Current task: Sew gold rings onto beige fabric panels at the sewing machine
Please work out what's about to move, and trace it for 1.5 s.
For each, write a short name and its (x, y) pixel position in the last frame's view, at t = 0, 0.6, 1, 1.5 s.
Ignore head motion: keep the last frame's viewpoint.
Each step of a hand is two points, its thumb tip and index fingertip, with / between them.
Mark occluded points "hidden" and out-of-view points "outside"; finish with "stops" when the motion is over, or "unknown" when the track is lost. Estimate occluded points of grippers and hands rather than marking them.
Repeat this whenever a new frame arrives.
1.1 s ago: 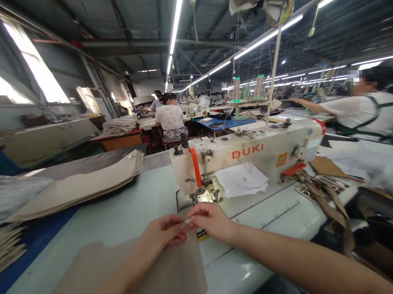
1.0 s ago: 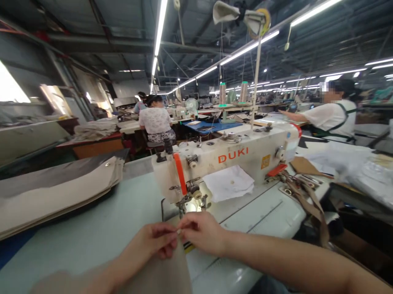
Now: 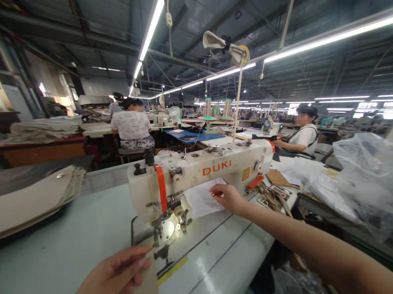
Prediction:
small gold ring: (212, 194) (185, 231) (162, 246) (149, 254)
right hand: (214, 198)/(209, 196) (191, 234)/(191, 223) (163, 254)/(168, 242) (151, 256)/(157, 247)

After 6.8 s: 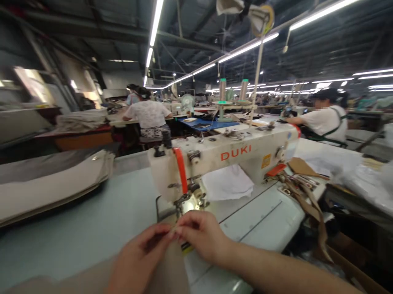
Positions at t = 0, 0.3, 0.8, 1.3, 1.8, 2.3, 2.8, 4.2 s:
beige fabric panel: (138, 276) outside outside outside outside outside outside outside
small gold ring: (174, 231) (171, 235) (171, 235) (172, 236) (170, 238) (174, 237) (177, 236) hidden
left hand: (173, 235)/(171, 235) (172, 235)/(174, 237) (168, 240)/(171, 241) (170, 238)/(174, 242) (168, 241)/(171, 248) (152, 255)/(167, 223) (168, 264)/(168, 233) (175, 234)/(178, 241)
right hand: (171, 233)/(174, 236) (173, 238)/(173, 236) (177, 235)/(172, 239) (179, 238)/(173, 242) (177, 239)/(172, 246) (197, 238)/(191, 247) (191, 234)/(187, 239) (188, 224)/(183, 228)

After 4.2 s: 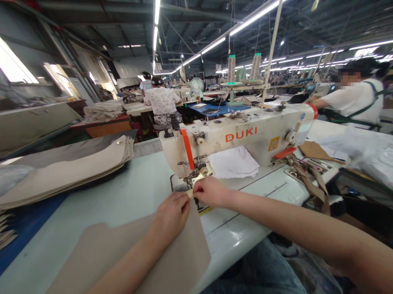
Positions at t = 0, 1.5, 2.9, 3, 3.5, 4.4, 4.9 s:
beige fabric panel: (135, 255) (144, 238) (148, 237) (147, 236) (149, 236) (149, 236) (143, 247)
right hand: (198, 195)/(194, 198) (198, 225)/(200, 225) (199, 227)/(203, 226) (199, 228)/(203, 226) (199, 227)/(203, 226) (198, 226)/(203, 226) (197, 220)/(197, 217)

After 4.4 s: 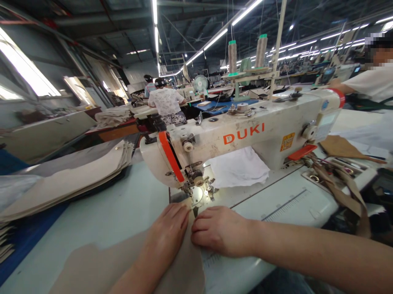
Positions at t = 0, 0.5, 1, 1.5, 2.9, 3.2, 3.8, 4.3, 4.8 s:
beige fabric panel: (136, 261) (130, 275) (124, 285) (130, 258) (135, 243) (135, 245) (134, 256) (136, 248) (139, 240)
left hand: (188, 214)/(191, 215) (187, 213)/(191, 216) (183, 218)/(193, 214) (185, 207)/(193, 204) (185, 201)/(191, 199) (185, 202)/(191, 200) (186, 206)/(191, 200) (186, 206)/(192, 202) (186, 203)/(191, 198)
right hand: (196, 247)/(203, 245) (196, 237)/(196, 233) (195, 228)/(198, 225) (195, 217)/(197, 215) (195, 210)/(195, 209) (195, 212)/(195, 210) (195, 219)/(194, 216) (194, 218)/(194, 217) (194, 215)/(193, 214)

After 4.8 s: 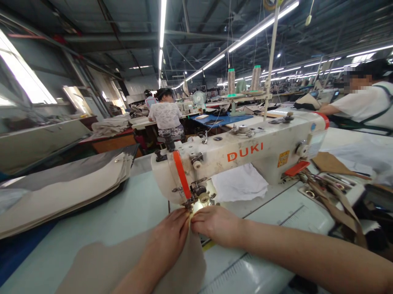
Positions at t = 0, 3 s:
right hand: (196, 234)/(195, 232) (234, 202)/(227, 192)

